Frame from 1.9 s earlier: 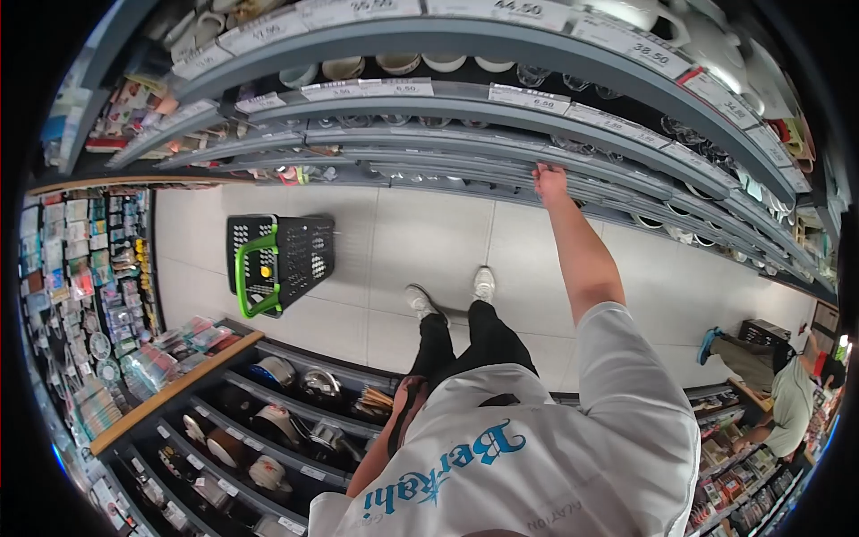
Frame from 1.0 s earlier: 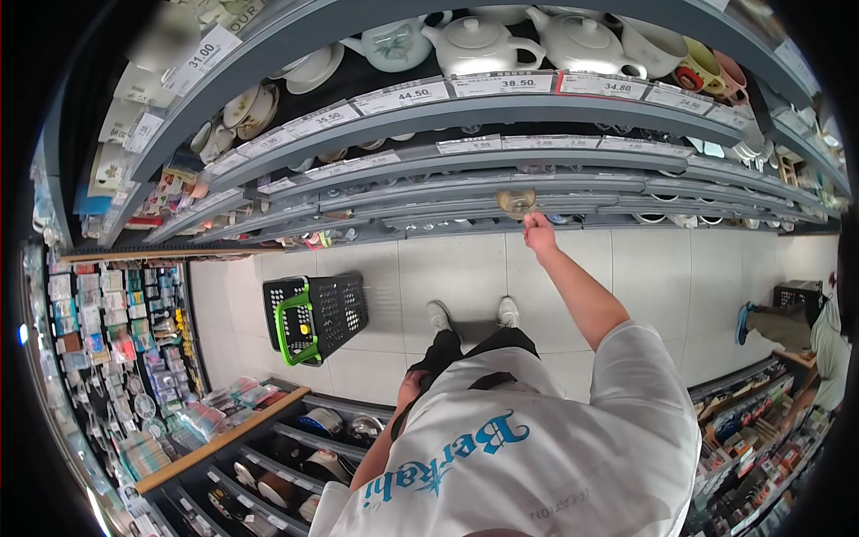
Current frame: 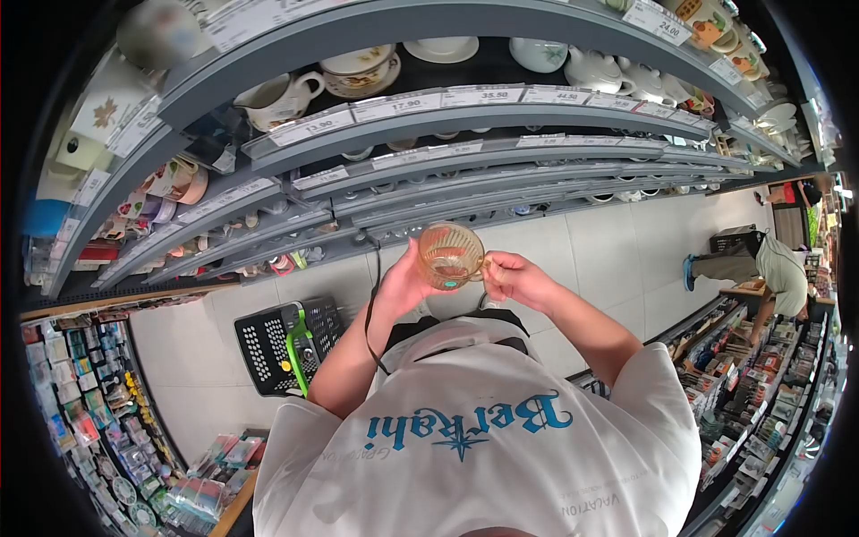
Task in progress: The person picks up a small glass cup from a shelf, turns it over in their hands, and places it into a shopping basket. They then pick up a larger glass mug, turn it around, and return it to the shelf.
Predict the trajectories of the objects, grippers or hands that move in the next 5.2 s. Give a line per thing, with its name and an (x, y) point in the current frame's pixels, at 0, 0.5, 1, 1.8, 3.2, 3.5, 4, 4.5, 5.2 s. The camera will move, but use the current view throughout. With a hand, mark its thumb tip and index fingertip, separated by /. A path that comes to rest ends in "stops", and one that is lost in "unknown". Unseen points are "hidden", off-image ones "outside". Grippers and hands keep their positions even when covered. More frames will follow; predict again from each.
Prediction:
amber ribbed glass mug: (451, 255) (389, 270) (326, 310) (339, 326) (321, 334) (383, 307) (478, 271) (491, 256) (545, 253)
left hand: (411, 237)/(449, 234) (327, 278)/(380, 231) (299, 347)/(307, 255) (334, 365)/(301, 254) (330, 399)/(279, 263) (404, 377)/(329, 235) (503, 338)/(424, 200) (518, 330)/(437, 184) (560, 331)/(478, 167)
right hand: (490, 262)/(487, 278) (452, 266)/(438, 274) (396, 274)/(393, 301) (419, 328)/(411, 346) (408, 346)/(403, 351) (490, 314)/(469, 323) (583, 287)/(549, 298) (593, 276)/(560, 287) (603, 281)/(578, 294)

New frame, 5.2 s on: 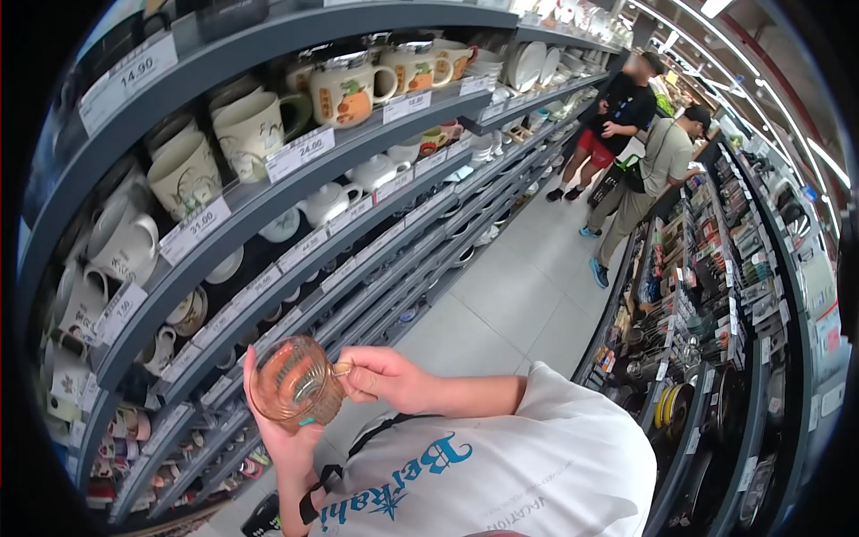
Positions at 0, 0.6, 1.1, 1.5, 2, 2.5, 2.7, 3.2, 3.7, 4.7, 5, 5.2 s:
amber ribbed glass mug: (297, 383) (303, 375) (311, 378) (307, 388) (295, 371) (298, 347) (300, 344) (303, 350) (298, 362) (311, 388) (338, 384) (358, 356)
left hand: (319, 425)/(249, 353) (324, 414)/(257, 345) (336, 418)/(266, 344) (338, 432)/(257, 354) (339, 408)/(244, 344) (343, 380)/(247, 326) (343, 377)/(249, 323) unknown
right hand: (349, 374)/(351, 390) (359, 364)/(361, 383) (366, 367)/(364, 385) (361, 381)/(364, 393) (354, 348)/(354, 362) (356, 322)/(352, 337) (358, 318)/(353, 333) (359, 324)/(356, 338) (349, 332)/(347, 345) (352, 379)/(339, 379) (369, 372)/(362, 376) (387, 348)/(382, 350)

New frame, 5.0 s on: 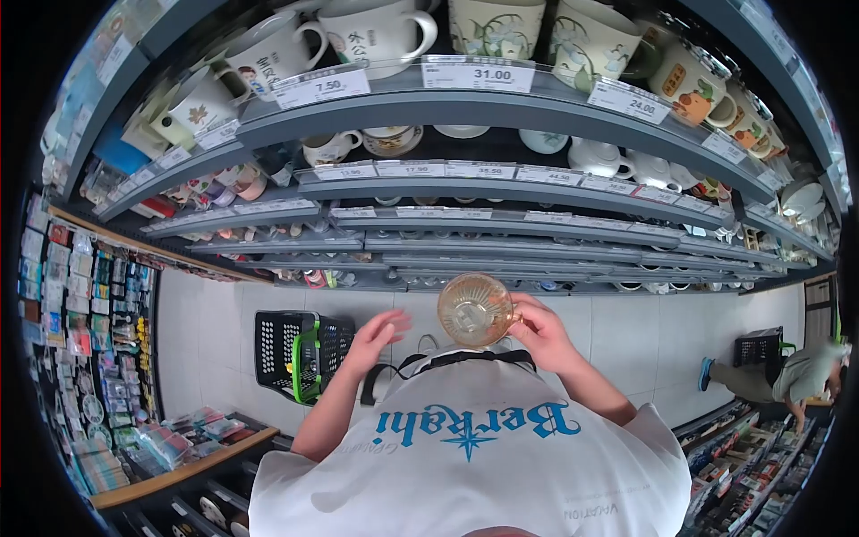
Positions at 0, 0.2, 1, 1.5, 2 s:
amber ribbed glass mug: (475, 310) (506, 297) (531, 277) (532, 261) hidden
left hand: (394, 328)/(401, 311) (390, 393)/(390, 383) (397, 385)/(397, 375) (401, 366)/(400, 356) (394, 395)/(393, 384)
right hand: (510, 326)/(501, 323) (534, 315)/(528, 312) (540, 288)/(538, 290) (535, 270)/(535, 271) (541, 258)/(542, 260)

